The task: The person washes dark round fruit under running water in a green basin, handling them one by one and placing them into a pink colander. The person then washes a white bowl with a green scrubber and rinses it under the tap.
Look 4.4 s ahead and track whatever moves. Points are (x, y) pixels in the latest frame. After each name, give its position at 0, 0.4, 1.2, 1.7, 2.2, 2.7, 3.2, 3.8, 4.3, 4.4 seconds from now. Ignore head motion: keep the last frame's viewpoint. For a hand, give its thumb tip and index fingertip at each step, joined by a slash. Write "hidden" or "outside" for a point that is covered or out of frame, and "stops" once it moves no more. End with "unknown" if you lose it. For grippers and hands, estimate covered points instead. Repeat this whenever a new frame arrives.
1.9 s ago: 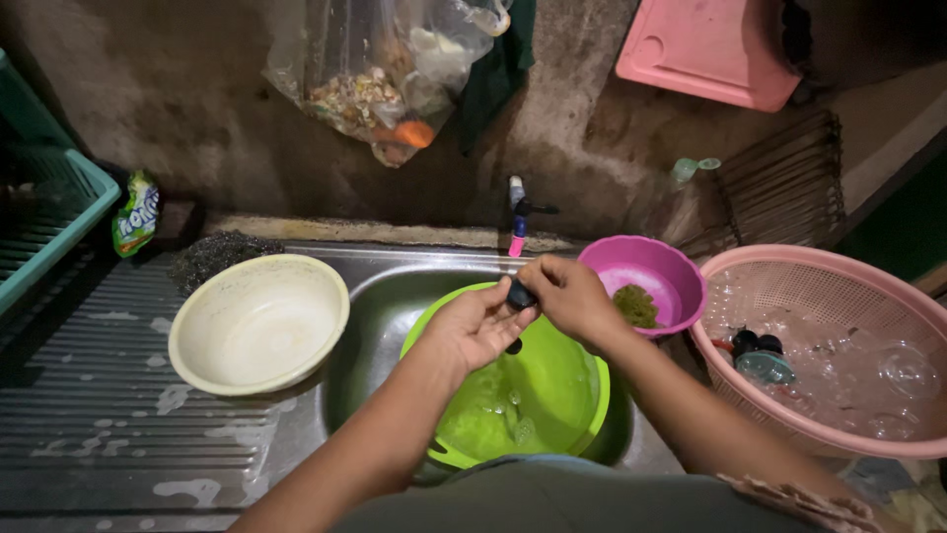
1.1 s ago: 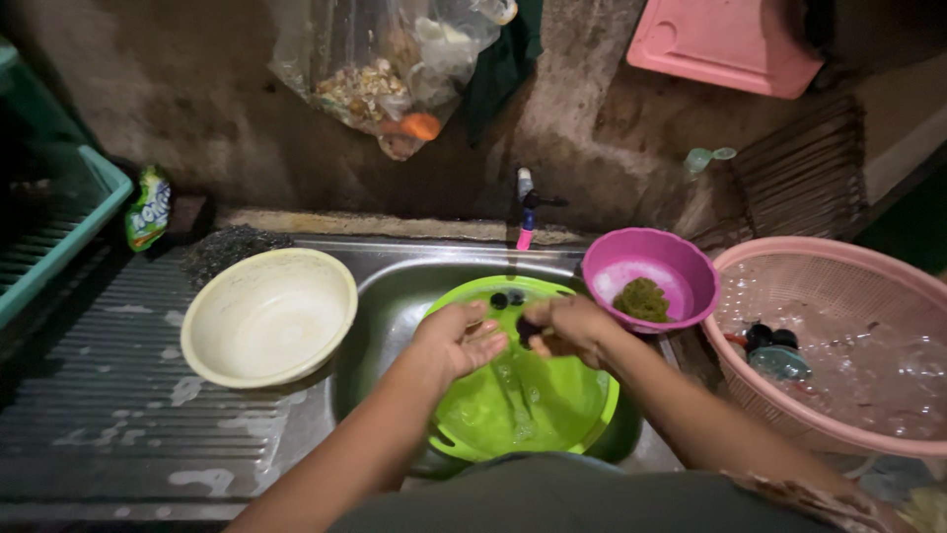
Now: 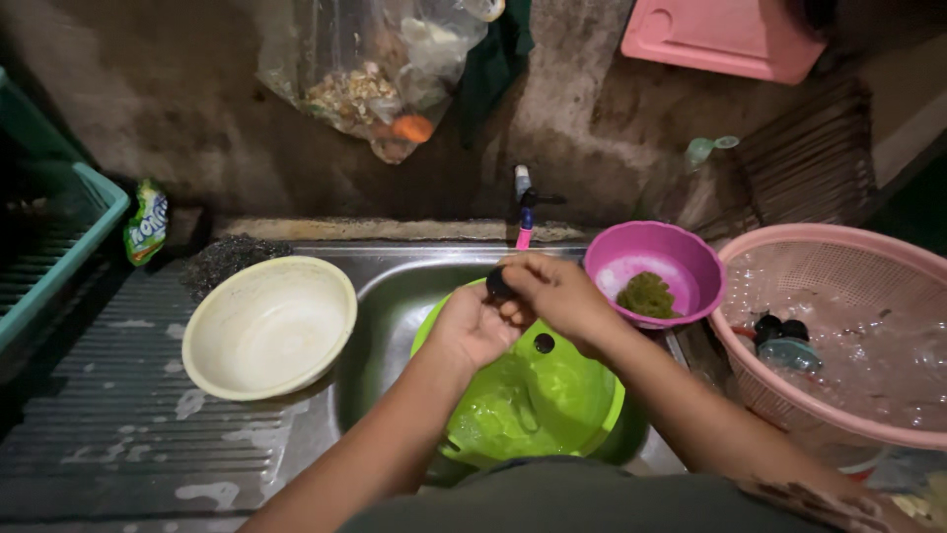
small round black cap: (500, 284) (519, 289) (527, 356) (517, 272) (521, 276) (569, 292) (746, 311) (833, 358) stops
left hand: (500, 282)/(505, 283) (505, 290)/(506, 287) (465, 325)/(467, 317) (505, 269)/(508, 286) (493, 282)/(509, 282) (550, 292)/(568, 295) (761, 303)/(777, 311) (871, 305)/(884, 316) (686, 322)/(695, 325) (621, 324)/(629, 327)
right hand: (508, 274)/(496, 274) (532, 280)/(517, 293) (525, 368)/(527, 354) (534, 265)/(514, 275) (541, 274)/(515, 287) (589, 319)/(589, 285) (818, 347)/(823, 314) outside (737, 351)/(738, 337) (671, 367)/(668, 355)

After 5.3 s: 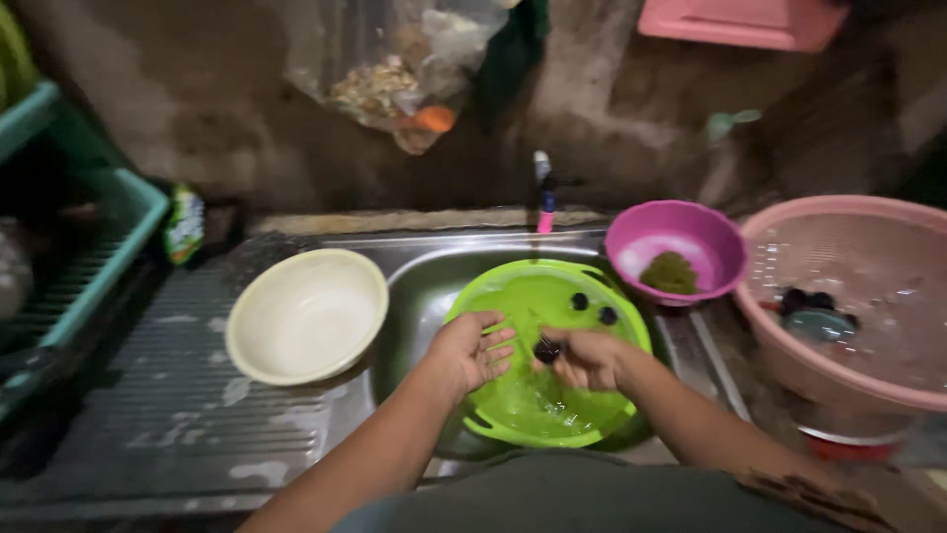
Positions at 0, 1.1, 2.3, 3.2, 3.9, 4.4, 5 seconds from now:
small round black cap: (547, 351) (527, 290) (523, 271) (521, 277) (523, 286) (525, 292) (515, 254)
left hand: (496, 316)/(503, 317) (513, 282)/(523, 269) (509, 271)/(522, 261) (503, 274)/(515, 264) (482, 296)/(485, 298) (494, 299)/(503, 302) (501, 253)/(517, 246)
right hand: (546, 329)/(541, 361) (532, 279)/(530, 276) (521, 292)/(520, 278) (522, 300)/(528, 279) (573, 376)/(582, 373) (520, 307)/(534, 276) (520, 285)/(525, 258)

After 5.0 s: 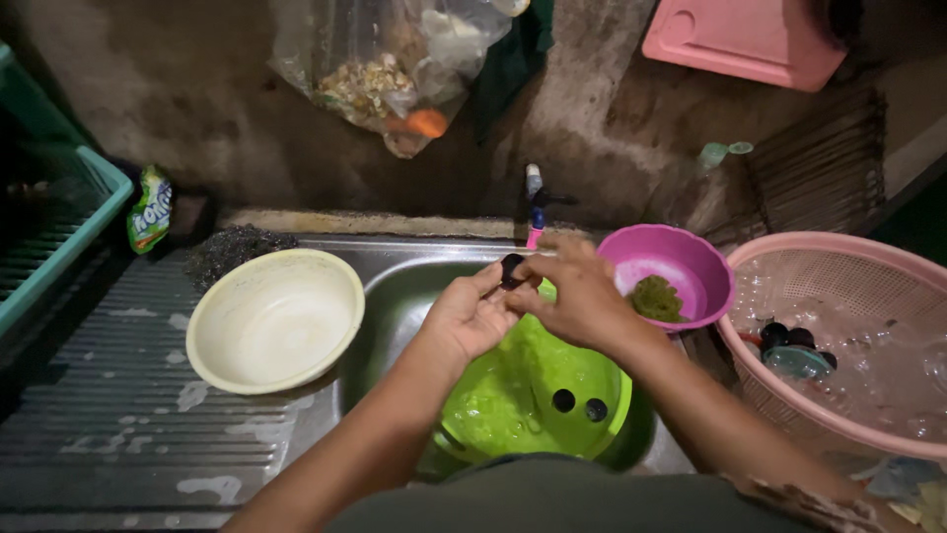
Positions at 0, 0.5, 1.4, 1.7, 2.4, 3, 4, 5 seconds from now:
small round black cap: (512, 269) (520, 273) (519, 278) (524, 279) (534, 280) hidden (490, 304) (481, 312)
left hand: (497, 268)/(515, 261) (503, 268)/(520, 252) (500, 271)/(519, 260) (506, 271)/(526, 256) (508, 273)/(522, 292) (501, 311)/(510, 313) (475, 292)/(487, 294) (481, 303)/(480, 291)
right hand: (515, 303)/(523, 275) (520, 312)/(526, 271) (511, 328)/(518, 273) (521, 326)/(526, 272) (522, 289)/(522, 270) (540, 316)/(540, 320) (523, 311)/(523, 288) (555, 340)/(553, 345)

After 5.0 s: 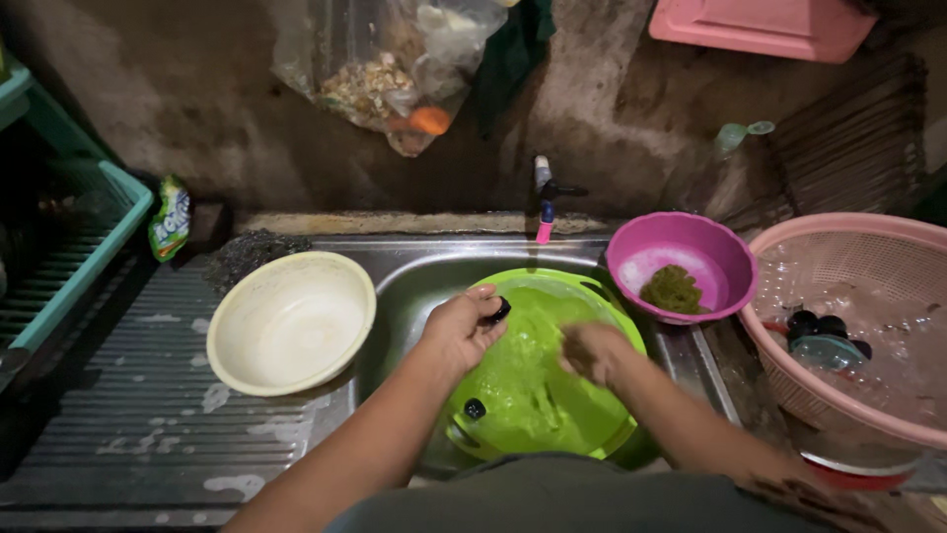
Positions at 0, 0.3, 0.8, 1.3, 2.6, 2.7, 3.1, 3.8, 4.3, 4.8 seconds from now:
small round black cap: (496, 309) (491, 324) (518, 306) (530, 304) (750, 299) (799, 313) (903, 320) (884, 336) stops
left hand: (495, 301)/(495, 288) (485, 309)/(492, 313) (514, 309)/(509, 292) (524, 297)/(512, 265) (689, 282)/(673, 290) (709, 282)/(686, 289) (878, 278)/(870, 293) outside (894, 263)/(886, 283) (507, 280)/(516, 289)
right hand: (574, 335)/(573, 341) (562, 346)/(546, 350) (512, 322)/(491, 282) (524, 338)/(516, 301) (804, 322)/(794, 310) (856, 327)/(850, 319) outside outside (938, 312)/(926, 293) (575, 354)/(575, 347)

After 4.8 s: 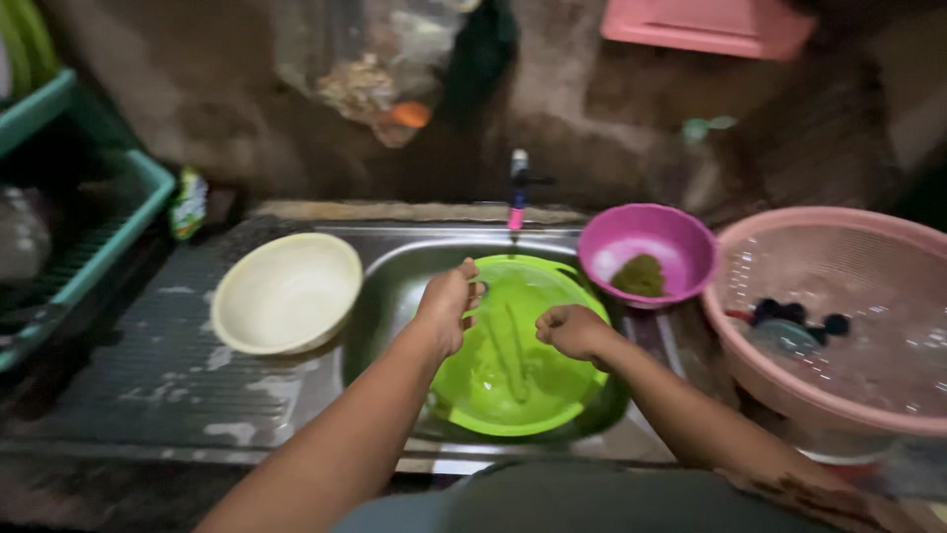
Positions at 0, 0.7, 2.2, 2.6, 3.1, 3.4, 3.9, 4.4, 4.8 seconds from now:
small round black cap: (482, 297) (482, 297) (511, 272) (497, 256) (497, 260) (497, 260) (490, 256) (502, 260) (505, 261)
left hand: (472, 263)/(482, 272) (437, 254)/(449, 267) (479, 255)/(493, 253) (470, 236)/(488, 235) (466, 235)/(483, 234) (467, 235)/(483, 236) (460, 230)/(482, 236) (469, 227)/(491, 246) (472, 226)/(491, 244)
right hand: (539, 335)/(541, 330) (484, 308)/(494, 295) (487, 231)/(494, 224) (477, 236)/(481, 243) (468, 227)/(466, 229) (469, 233)/(469, 226) (491, 255)/(459, 243) (527, 251)/(480, 243) (514, 249)/(471, 239)

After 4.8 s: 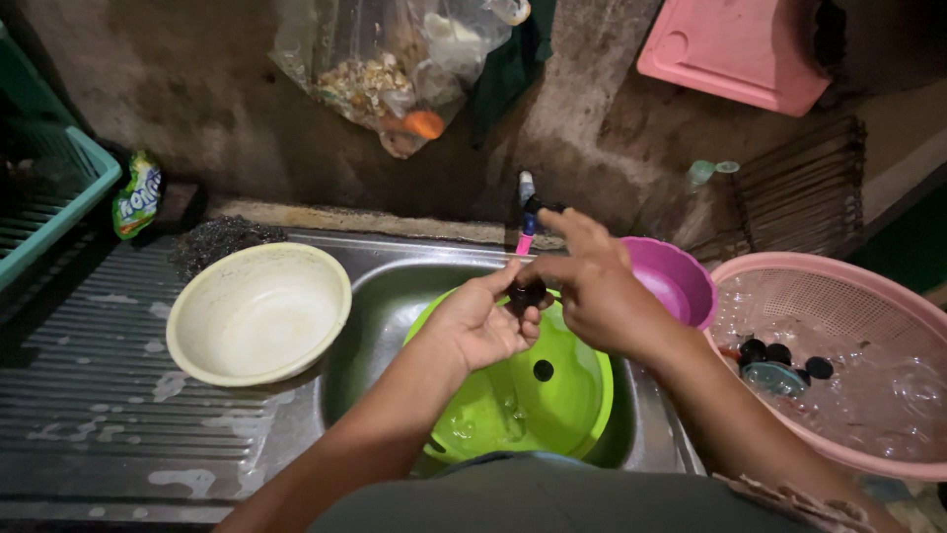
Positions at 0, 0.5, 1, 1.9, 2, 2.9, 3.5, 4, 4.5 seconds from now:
small round black cap: (527, 292) (514, 285) (524, 286) (512, 295) (516, 295) (512, 298) (517, 295) (498, 303) hidden
left hand: (510, 258)/(529, 279) (504, 253)/(528, 270) (511, 252)/(522, 276) (507, 261)/(523, 281) (507, 264)/(527, 289) (507, 264)/(515, 289) (501, 264)/(515, 288) (487, 273)/(497, 296) (458, 314)/(471, 335)
right hand: (571, 294)/(526, 280) (577, 306)/(522, 295) (563, 288)/(528, 276) (562, 307)/(515, 297) (576, 302)/(529, 300) (562, 302)/(515, 289) (559, 299)/(517, 282) (502, 322)/(494, 295) (548, 390)/(562, 398)

